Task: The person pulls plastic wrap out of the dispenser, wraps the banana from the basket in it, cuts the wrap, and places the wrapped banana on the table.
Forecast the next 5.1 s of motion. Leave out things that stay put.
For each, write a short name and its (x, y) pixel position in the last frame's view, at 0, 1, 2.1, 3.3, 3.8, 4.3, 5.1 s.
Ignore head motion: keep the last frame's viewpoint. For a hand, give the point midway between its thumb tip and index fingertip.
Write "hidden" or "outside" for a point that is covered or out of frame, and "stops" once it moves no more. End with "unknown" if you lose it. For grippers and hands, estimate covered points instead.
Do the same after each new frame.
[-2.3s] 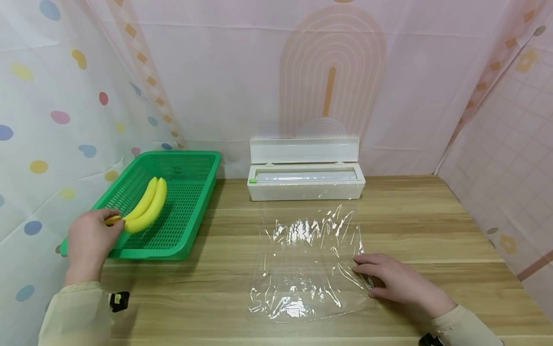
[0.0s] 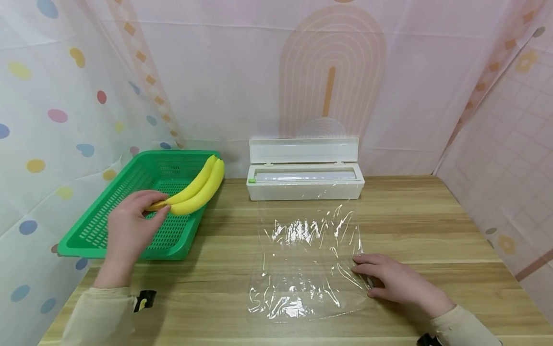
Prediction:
bunch of two yellow bananas: (199, 191) (245, 197) (295, 222) (313, 241) stops
left hand: (157, 202) (203, 206) (254, 224) (275, 233) (276, 234) (278, 234) (266, 230)

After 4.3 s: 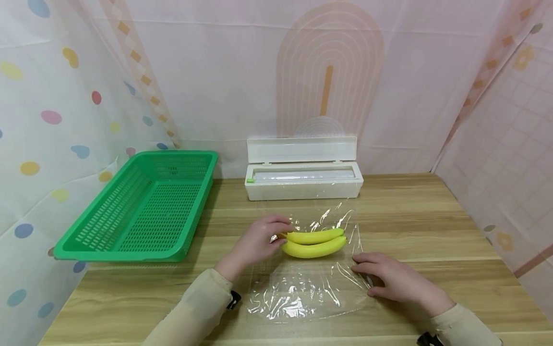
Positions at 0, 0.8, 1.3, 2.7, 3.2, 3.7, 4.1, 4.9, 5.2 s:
left hand: (277, 234) (265, 231) (249, 241) (230, 286) (237, 311) (237, 312) (238, 303) (241, 280) (243, 275)
right hand: (345, 278) (346, 279) (349, 281) (365, 307) (359, 305) (359, 301) (361, 295) (361, 281) (358, 274)

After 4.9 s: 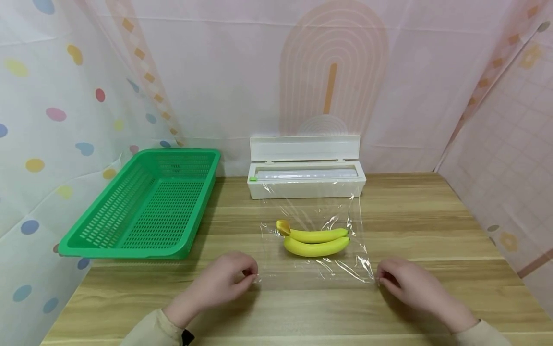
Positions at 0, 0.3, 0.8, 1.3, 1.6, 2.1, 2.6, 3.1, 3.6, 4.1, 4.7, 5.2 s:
clear plastic wrap sheet: (313, 252) (313, 252) (314, 253) (313, 253) (313, 253) (314, 248) (313, 239) (314, 234) (314, 230) (313, 227) stops
left hand: (244, 277) (246, 273) (247, 271) (243, 268) (242, 269) (243, 268) (244, 260) (241, 249) (244, 237) (246, 224) (249, 217) (250, 215)
right hand: (364, 280) (361, 273) (365, 285) (362, 297) (358, 291) (361, 278) (372, 266) (371, 256) (367, 239) (364, 232) (358, 227) (353, 231)

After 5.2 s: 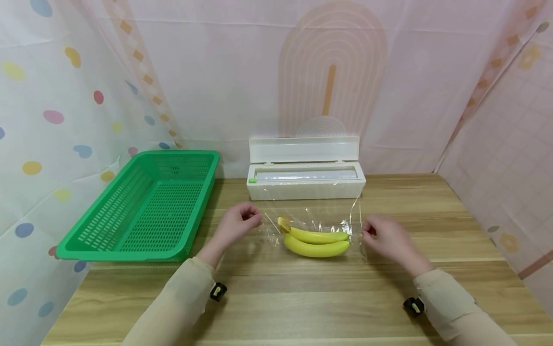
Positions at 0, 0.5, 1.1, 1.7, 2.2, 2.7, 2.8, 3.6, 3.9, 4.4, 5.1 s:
left hand: (249, 217) (250, 210) (252, 215) (256, 222) (248, 218) (238, 209) (246, 215) (275, 242) (275, 238) (273, 230) (273, 222)
right hand: (353, 233) (347, 236) (346, 239) (340, 240) (343, 238) (348, 234) (344, 237) (323, 252) (323, 249) (325, 241) (328, 234)

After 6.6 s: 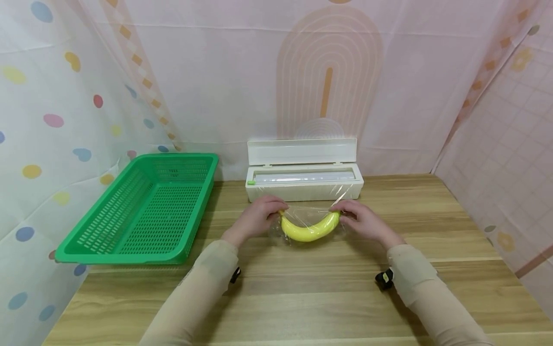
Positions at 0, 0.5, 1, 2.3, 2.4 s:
bunch of two yellow bananas: (308, 233) (307, 230) (307, 227) (306, 218) hidden
right hand: (321, 214) (319, 210) (318, 210) (317, 203) unknown

